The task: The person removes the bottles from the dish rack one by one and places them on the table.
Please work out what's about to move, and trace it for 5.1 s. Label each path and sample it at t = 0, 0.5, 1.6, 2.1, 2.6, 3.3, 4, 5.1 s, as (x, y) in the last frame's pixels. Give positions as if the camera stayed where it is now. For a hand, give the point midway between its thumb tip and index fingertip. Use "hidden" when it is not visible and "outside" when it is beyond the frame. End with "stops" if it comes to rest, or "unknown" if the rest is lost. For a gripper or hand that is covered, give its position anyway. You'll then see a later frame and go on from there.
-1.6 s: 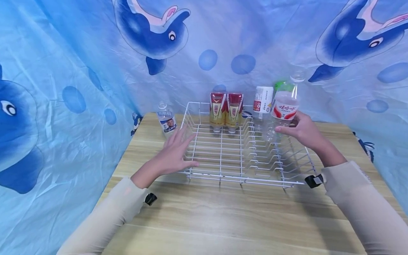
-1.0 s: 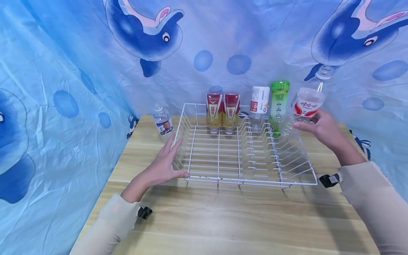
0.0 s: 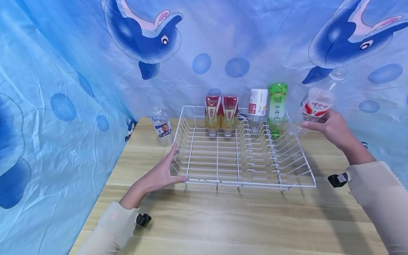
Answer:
clear water bottle with red and white label: (317, 104) (322, 102) (310, 102) (313, 104) (313, 110) (309, 111) (305, 109) (305, 109)
right hand: (305, 116) (312, 118) (313, 125) (312, 126) (308, 129) (305, 132) (304, 131) (315, 126)

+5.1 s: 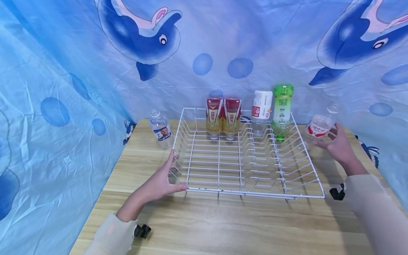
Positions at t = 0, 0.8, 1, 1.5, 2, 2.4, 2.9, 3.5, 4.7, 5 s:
right hand: (323, 131) (334, 102) (322, 97) (290, 97) (269, 104) (263, 111) (261, 112) (259, 113) (260, 112) (262, 109)

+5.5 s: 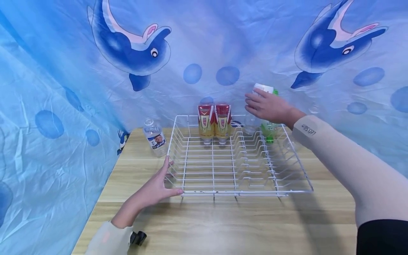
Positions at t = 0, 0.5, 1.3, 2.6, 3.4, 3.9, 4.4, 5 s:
clear bottle with white and orange label: (258, 108) (261, 108) (257, 119) (250, 115) (246, 115) (243, 114) (243, 116) (240, 118)
left hand: (170, 172) (170, 173) (178, 161) (216, 126) (237, 126) (238, 124) (240, 126) (237, 124)
right hand: (253, 107) (255, 107) (255, 116) (248, 120) (240, 116) (236, 117) (235, 120) (234, 120)

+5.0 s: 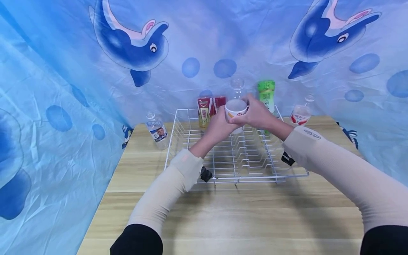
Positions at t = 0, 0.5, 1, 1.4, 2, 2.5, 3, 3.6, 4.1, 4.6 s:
clear bottle with white and orange label: (237, 108) (237, 108) (232, 106) (224, 103) (200, 101) (158, 105) (116, 120) (124, 138) (130, 142) (132, 144)
left hand: (234, 114) (234, 113) (229, 110) (223, 107) (202, 106) (169, 110) (143, 126) (141, 141) (141, 147) (144, 148)
right hand: (231, 111) (232, 111) (246, 109) (273, 135) (286, 155) stops

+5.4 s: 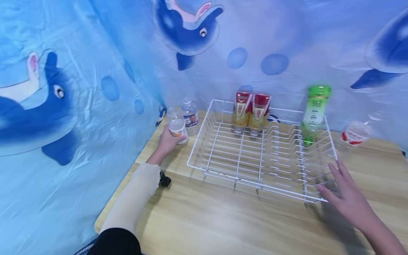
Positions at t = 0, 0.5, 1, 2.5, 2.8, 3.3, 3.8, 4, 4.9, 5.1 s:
clear bottle with white and orange label: (177, 127) (180, 117) stops
left hand: (175, 130) (169, 118) (178, 110) (237, 108) (240, 109) (238, 107) (239, 109) stops

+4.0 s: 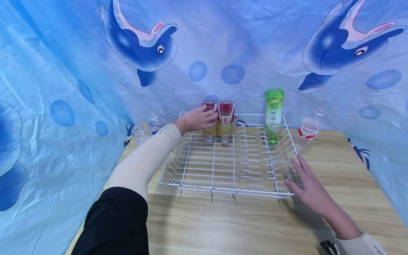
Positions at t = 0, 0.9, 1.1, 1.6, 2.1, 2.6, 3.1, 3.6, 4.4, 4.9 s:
red and gold iced tea bottle: (209, 121) (209, 121) (208, 121) (208, 121) (204, 123) (205, 126) (209, 133) (210, 130) (224, 120) (225, 121)
left hand: (207, 119) (207, 120) (207, 121) (206, 120) (201, 119) (203, 121) (207, 133) (205, 130) (217, 123) (218, 124)
right hand: (286, 170) (286, 170) (286, 170) (286, 171) (287, 171) (287, 171) (287, 170) (287, 170) (283, 166) (280, 163)

